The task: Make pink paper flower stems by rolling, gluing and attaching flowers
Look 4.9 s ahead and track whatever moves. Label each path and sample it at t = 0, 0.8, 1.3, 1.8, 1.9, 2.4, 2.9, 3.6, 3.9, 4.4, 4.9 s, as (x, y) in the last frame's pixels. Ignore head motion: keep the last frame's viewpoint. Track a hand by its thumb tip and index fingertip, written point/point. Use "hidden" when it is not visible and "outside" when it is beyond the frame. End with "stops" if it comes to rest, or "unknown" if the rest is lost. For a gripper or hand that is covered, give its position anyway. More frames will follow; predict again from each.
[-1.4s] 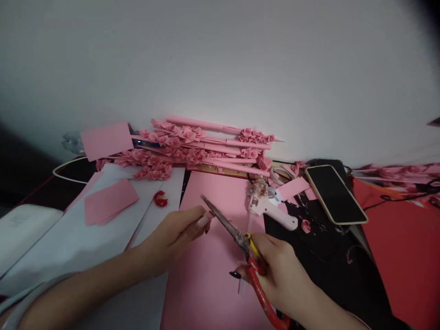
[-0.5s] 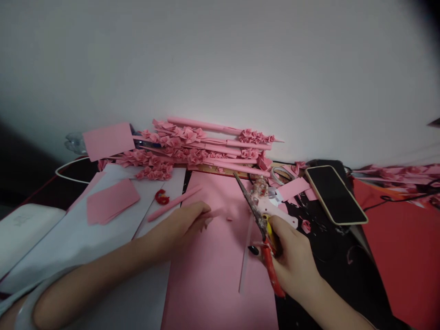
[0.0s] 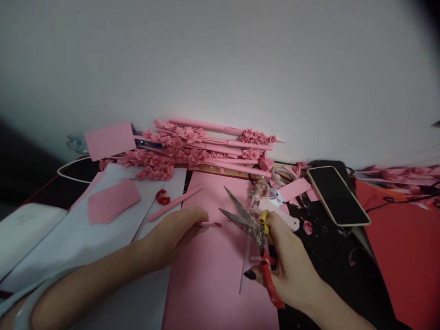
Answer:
scissors with red and yellow handles: (260, 235) hidden hidden (262, 234) (261, 238) (255, 249) (254, 244) (254, 238) (254, 239) (255, 241) (271, 229)
rolled pink paper tube: (175, 204) (175, 204) (175, 204) (175, 204) (175, 204) (175, 204) (175, 204) (175, 204) (175, 204) (175, 204) (184, 191)
rolled pink paper tube: (203, 225) (218, 208) (232, 241) (209, 231) (204, 229) (206, 232) (208, 225) (210, 219) (211, 219) (211, 220) (187, 195)
left hand: (201, 220)/(203, 230) (201, 208)/(188, 213) (216, 239)/(225, 240) unknown

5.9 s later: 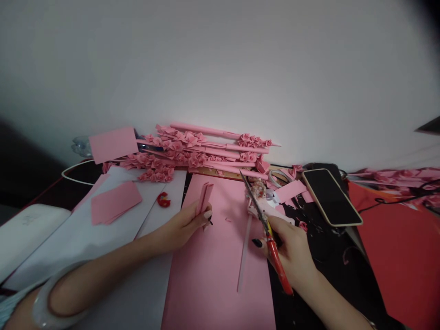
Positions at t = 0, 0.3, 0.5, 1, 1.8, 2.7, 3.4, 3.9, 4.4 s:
scissors with red and yellow handles: (267, 227) (265, 227) (265, 227) (285, 214) (305, 177) (306, 192) stops
rolled pink paper tube: (201, 202) (200, 200) (201, 200) (197, 180) (192, 173) (186, 178) (175, 184) stops
rolled pink paper tube: (206, 203) (204, 201) (205, 201) (201, 181) (196, 174) (187, 182) (175, 188) stops
stack of white and pink paper sheets: (93, 235) (93, 235) (93, 235) (93, 235) (93, 235) (93, 235) (84, 253) (84, 227) hidden
left hand: (212, 210)/(208, 224) (212, 207)/(206, 223) (213, 209)/(206, 224) (193, 186)/(202, 177) (174, 186)/(192, 172) (185, 184)/(189, 189) (141, 206)/(153, 179) (108, 228)/(137, 198) unknown
right hand: (256, 235)/(271, 243) (254, 235)/(271, 244) (253, 235)/(271, 244) (274, 219)/(284, 228) (303, 185)/(312, 191) (288, 200)/(285, 205) (295, 209)/(294, 227) (279, 215)/(279, 233) (145, 284)/(144, 275)

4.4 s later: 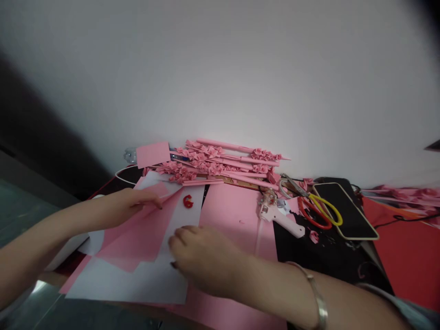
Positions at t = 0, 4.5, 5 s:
right hand: (179, 258)/(178, 252) (136, 248)/(127, 243) (138, 258)/(141, 254)

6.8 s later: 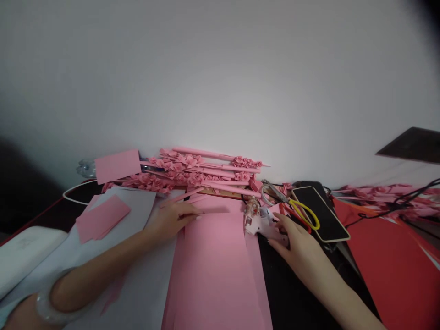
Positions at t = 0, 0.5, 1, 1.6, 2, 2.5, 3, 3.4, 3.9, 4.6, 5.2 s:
white hot glue gun: (265, 225) (277, 204) (281, 207) stops
large pink paper sheet: (214, 270) (214, 264) (212, 263) (211, 267) (211, 271) (211, 275) (210, 278) (214, 279) (213, 279) (215, 280) (217, 283)
left hand: (199, 214)/(203, 217) (195, 217)/(214, 215) (195, 225)/(212, 221) (198, 224)/(213, 223) (201, 229)/(216, 226) (207, 230)/(213, 229) (207, 228)/(210, 228) (205, 228)/(210, 230) (203, 227)/(209, 229) (203, 233)/(209, 232) (202, 242)/(215, 240)
right hand: (274, 237)/(271, 217) (285, 211)/(281, 198) (242, 222)/(234, 215) (235, 228)/(222, 220) (237, 234)/(223, 217) (233, 231)/(229, 230) (234, 229)/(231, 231) (233, 229)/(229, 231) (233, 229)/(226, 228) (234, 237)/(225, 225) (237, 242)/(222, 227)

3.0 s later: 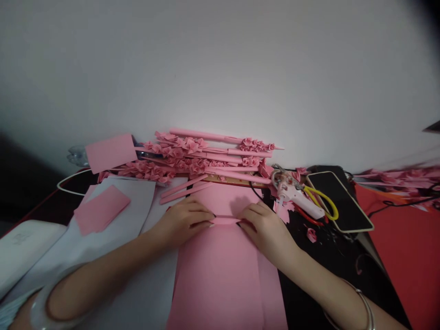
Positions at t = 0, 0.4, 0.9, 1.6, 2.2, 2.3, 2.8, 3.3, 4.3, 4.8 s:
large pink paper sheet: (218, 273) (222, 275) (221, 274) (223, 276) (225, 278) (225, 279) (222, 281) (221, 283) (220, 285) (223, 282)
left hand: (212, 221)/(216, 220) (210, 221)/(216, 222) (208, 220)/(215, 221) (208, 227)/(216, 224) (208, 236)/(222, 232) (209, 238)/(220, 234) (209, 239)/(222, 237) (211, 241)/(221, 240) (210, 221)/(211, 225) unknown
right hand: (242, 220)/(239, 222) (242, 221)/(237, 222) (242, 220)/(234, 219) (243, 229)/(232, 216) (246, 235)/(230, 218) (245, 237)/(230, 219) (239, 229)/(235, 232) (239, 223)/(240, 226) (244, 225)/(239, 225) (245, 226)/(240, 227)

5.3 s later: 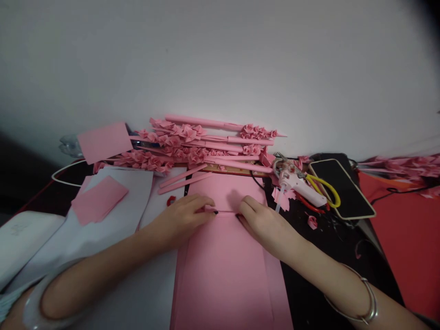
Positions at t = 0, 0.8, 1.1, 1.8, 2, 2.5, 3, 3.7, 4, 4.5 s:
large pink paper sheet: (224, 268) (227, 269) (226, 269) (221, 277) (221, 278) (228, 275) (228, 275) (228, 276) (228, 280) (220, 272)
left hand: (209, 216)/(214, 219) (214, 221)/(210, 224) (208, 221)/(212, 223) (211, 216)/(211, 217) (211, 216)/(212, 219) (212, 211)/(215, 215) (212, 216)/(215, 222) (210, 217)/(217, 219) (210, 217)/(213, 221) (209, 209)/(215, 210)
right hand: (243, 214)/(241, 213) (240, 221)/(238, 222) (245, 221)/(236, 221) (242, 220)/(245, 221) (244, 221)/(244, 222) (248, 214)/(244, 219) (248, 212)/(244, 216) (251, 216)/(248, 219) (251, 218)/(246, 219) (247, 216)/(243, 219)

